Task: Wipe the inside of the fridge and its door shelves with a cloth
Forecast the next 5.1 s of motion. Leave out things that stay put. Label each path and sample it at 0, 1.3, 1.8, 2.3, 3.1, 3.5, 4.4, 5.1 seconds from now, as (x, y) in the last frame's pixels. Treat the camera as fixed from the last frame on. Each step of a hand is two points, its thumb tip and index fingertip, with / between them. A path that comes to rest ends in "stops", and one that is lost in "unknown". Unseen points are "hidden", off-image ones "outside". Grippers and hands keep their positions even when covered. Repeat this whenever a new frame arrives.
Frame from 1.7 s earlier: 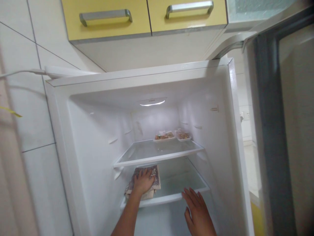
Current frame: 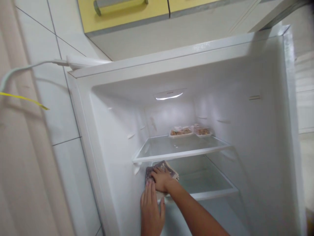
grey and beige cleaning cloth: (161, 177) (204, 173) hidden hidden (160, 173) (167, 190) (211, 189) (174, 177)
left hand: (159, 200)/(154, 183) (161, 200)/(160, 189) (163, 199)/(160, 189) (162, 200)/(161, 188) (161, 202)/(155, 184) (154, 197)/(151, 182) (164, 203)/(164, 189) (165, 204)/(162, 188)
right hand: (151, 182)/(150, 176) (197, 172)/(198, 168) unknown

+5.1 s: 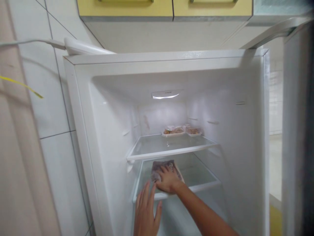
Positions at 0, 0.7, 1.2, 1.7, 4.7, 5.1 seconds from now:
grey and beige cleaning cloth: (166, 174) (155, 169) (177, 172) (198, 178) hidden (200, 151)
right hand: (160, 181)/(158, 171) (144, 176)/(146, 166) (183, 188)/(172, 176) (197, 192)/(197, 190) unknown

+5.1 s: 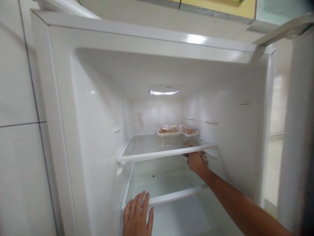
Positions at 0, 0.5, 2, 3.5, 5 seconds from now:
grey and beige cleaning cloth: (194, 152) (238, 172) (170, 144) (173, 147) hidden
right hand: (188, 163)/(188, 159) (236, 194)/(222, 176) (158, 144)/(161, 139) (165, 152)/(168, 149) unknown

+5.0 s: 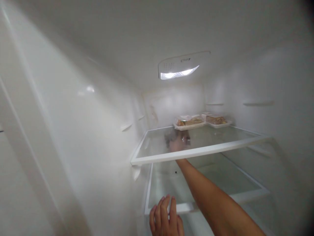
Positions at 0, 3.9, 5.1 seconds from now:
left hand: (173, 211)/(175, 199) (156, 190)/(156, 171) unknown

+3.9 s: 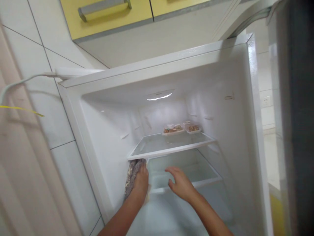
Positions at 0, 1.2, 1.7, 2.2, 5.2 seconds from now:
grey and beige cleaning cloth: (135, 178) hidden hidden (135, 164) hidden
right hand: (172, 181)/(164, 171) (193, 185)/(188, 178) (194, 185)/(188, 177) (194, 184)/(188, 178) (196, 187)/(189, 179)

